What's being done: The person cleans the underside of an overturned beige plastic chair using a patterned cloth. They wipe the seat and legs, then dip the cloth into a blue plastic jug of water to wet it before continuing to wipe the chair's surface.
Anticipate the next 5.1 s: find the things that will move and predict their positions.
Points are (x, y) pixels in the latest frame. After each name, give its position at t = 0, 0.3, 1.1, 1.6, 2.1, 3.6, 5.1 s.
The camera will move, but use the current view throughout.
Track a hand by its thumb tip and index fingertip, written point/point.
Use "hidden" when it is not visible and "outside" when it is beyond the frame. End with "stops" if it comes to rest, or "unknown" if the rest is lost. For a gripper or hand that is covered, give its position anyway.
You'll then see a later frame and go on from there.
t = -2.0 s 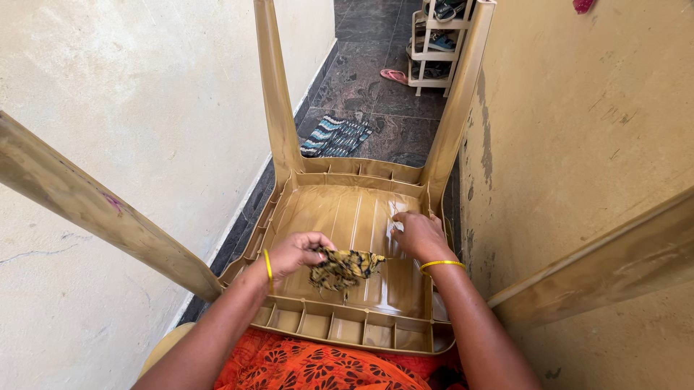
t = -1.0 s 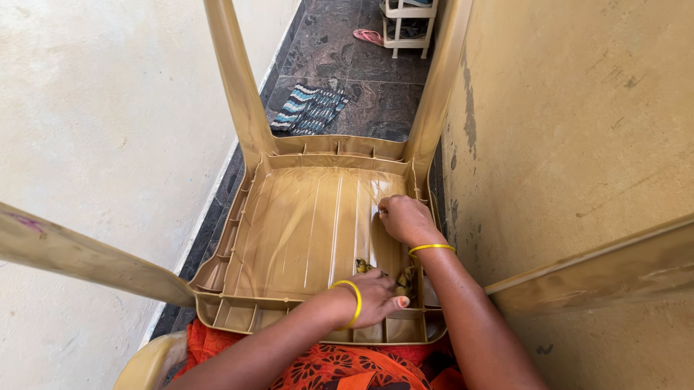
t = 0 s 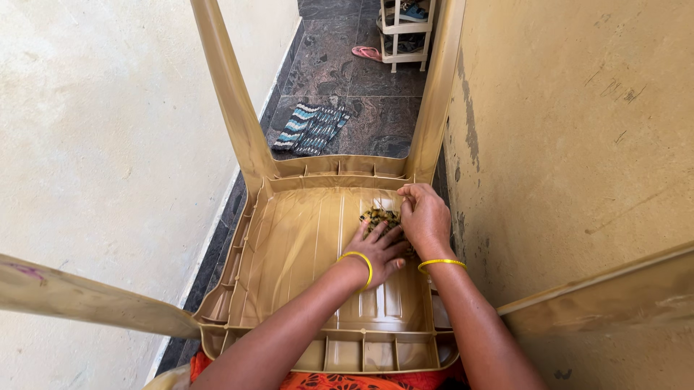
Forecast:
beige plastic chair: (331, 255) (334, 255) (338, 258) (321, 266) (329, 263) (324, 254) (334, 267)
yellow and black patterned cloth: (381, 221) (366, 193) (277, 230) (405, 315) (341, 266) (260, 195) (237, 236)
left hand: (403, 263)/(406, 242) (368, 213)/(371, 198) (281, 257)/(281, 246) (405, 320)/(403, 307) (258, 246)/(247, 217) (239, 232)/(247, 227) (220, 242)/(235, 235)
right hand: (408, 199)/(402, 193) (405, 202)/(400, 199) (396, 214)/(391, 210) (391, 217)/(386, 214) (382, 219)/(377, 212) (257, 240)/(261, 225) (241, 260)/(243, 260)

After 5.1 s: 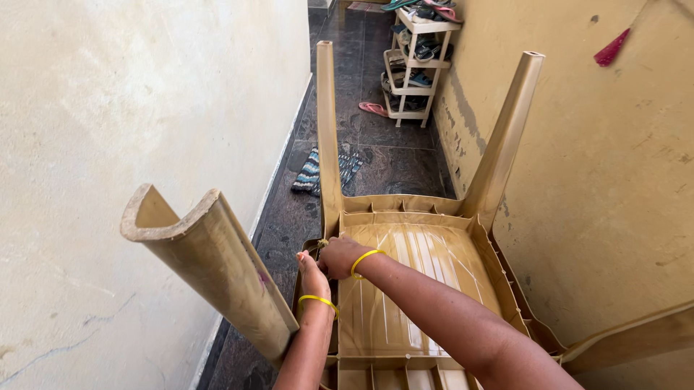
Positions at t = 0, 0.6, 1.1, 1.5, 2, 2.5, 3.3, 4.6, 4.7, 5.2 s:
beige plastic chair: (412, 284) (426, 273) (420, 278) (411, 275) (416, 275) (416, 280) (399, 257) (403, 272) (401, 271) (412, 274)
yellow and black patterned cloth: (320, 248) (333, 263) (363, 255) (348, 214) (354, 310) (391, 288) (351, 130) (322, 212) (336, 211) (359, 246)
left hand: (300, 253)/(303, 249) (294, 234)/(303, 223) (299, 238)/(306, 226) (302, 237)/(306, 229) (308, 237)/(315, 230) (340, 243)/(326, 234) (361, 284)/(335, 246) stops
right hand: (330, 272)/(328, 273) (334, 306)/(331, 290) (371, 234)/(366, 232) (343, 226)/(346, 214) (358, 312)/(352, 311) (401, 279)/(390, 273) (350, 119)/(345, 115) (333, 202)/(326, 204) (346, 193)/(339, 192) (367, 245)/(359, 233)

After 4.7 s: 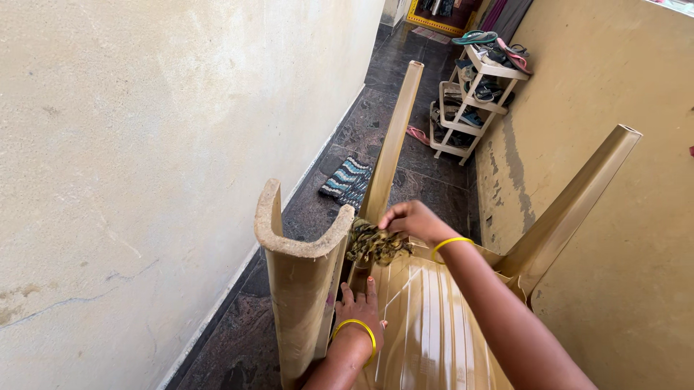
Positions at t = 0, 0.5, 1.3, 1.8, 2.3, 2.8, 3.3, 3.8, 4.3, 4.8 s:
beige plastic chair: (434, 325) (445, 332) (437, 330) (442, 332) (444, 333) (442, 334) (446, 330) (436, 329) (447, 335) (472, 328)
yellow and black patterned cloth: (375, 244) (390, 286) (481, 283) outside (393, 362) (484, 335) (380, 354) outside (471, 364) (521, 377)
left hand: (383, 324)/(367, 277) (387, 326)/(371, 277) (383, 323)/(369, 273) (383, 321)/(371, 271) (380, 289)/(362, 263) (378, 288)/(360, 263) (377, 285)/(360, 262) (379, 284)/(364, 263) (389, 298)/(381, 268) outside
right hand: (391, 229)/(384, 227) (401, 288)/(394, 272) (477, 292)/(489, 278) outside/(511, 376) (394, 378)/(397, 361) (526, 331)/(525, 313) (394, 387)/(370, 378) outside (529, 341)/(510, 322) (559, 315)/(552, 300)

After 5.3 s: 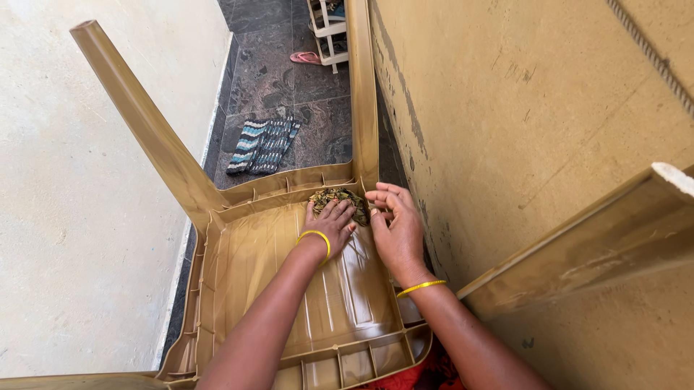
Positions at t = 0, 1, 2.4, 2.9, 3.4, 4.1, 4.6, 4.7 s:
beige plastic chair: (298, 276) (283, 292) (292, 287) (290, 285) (292, 286) (288, 289) (288, 289) (293, 283)
yellow and black patterned cloth: (339, 204) (341, 314) (269, 205) (219, 224) (222, 335) (375, 292) (311, 277) (308, 278)
left hand: (356, 229)/(355, 207) (354, 342)/(336, 332) (274, 236)/(280, 217) (226, 252)/(224, 246) (229, 366)/(229, 357) (372, 278)/(363, 282) (255, 307)/(251, 275) (263, 315)/(261, 278)
right hand: (376, 213)/(369, 197) (369, 221)/(362, 216) (352, 245)/(348, 243) (351, 252)/(347, 250) (351, 259)/(347, 256) (366, 218)/(361, 214) (347, 250)/(340, 241) (334, 272)/(324, 252)

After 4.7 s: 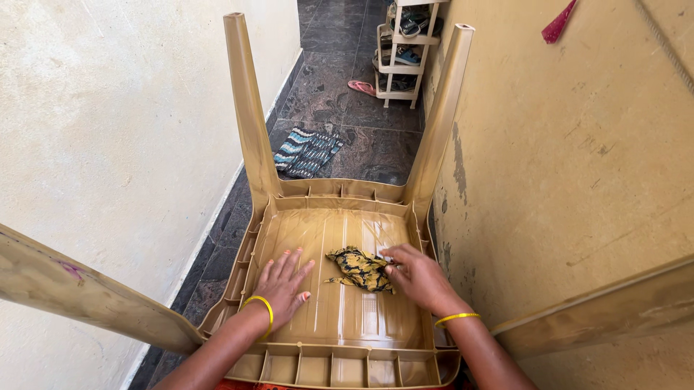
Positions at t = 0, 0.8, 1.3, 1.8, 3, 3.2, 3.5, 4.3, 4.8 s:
beige plastic chair: (338, 273) (328, 276) (326, 276) (324, 276) (326, 275) (327, 277) (327, 277) (327, 273) (329, 269)
yellow and black patterned cloth: (362, 269) (382, 268) (366, 252) (390, 244) (426, 212) (426, 222) (446, 236) (432, 266) (445, 314)
right hand: (388, 269)/(382, 250) (404, 262)/(408, 251) (373, 279)/(376, 250) (399, 277)/(401, 261) (441, 239)/(426, 223) (436, 236)/(430, 219) (460, 233)/(458, 226) (450, 294)/(436, 271) (457, 327)/(451, 319)

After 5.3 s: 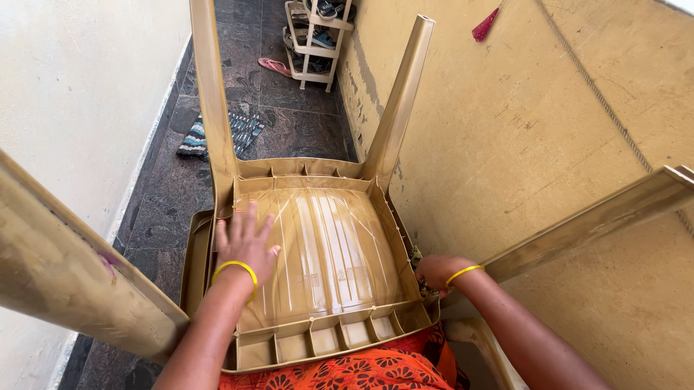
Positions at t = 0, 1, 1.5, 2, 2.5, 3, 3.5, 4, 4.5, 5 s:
yellow and black patterned cloth: (420, 271) (364, 195) (354, 241) (341, 299) (341, 246) (347, 209) (332, 192) (258, 204) (321, 293) (325, 244)
left hand: (275, 248)/(268, 214) (264, 240)/(241, 213) (266, 241)/(244, 214) (261, 228)/(239, 210) (250, 215)/(238, 207) (251, 220)/(241, 211) (227, 215)/(213, 208) (220, 215)/(215, 207) (221, 211)/(218, 205) (228, 216)/(224, 208)
right hand: (436, 285)/(421, 283) (379, 222)/(357, 200) (377, 232)/(380, 231) (334, 306)/(321, 303) (355, 222)/(344, 214) (352, 232)/(348, 210) (316, 203)/(314, 189) (255, 221)/(237, 203) (339, 294)/(328, 308) (351, 224)/(327, 216)

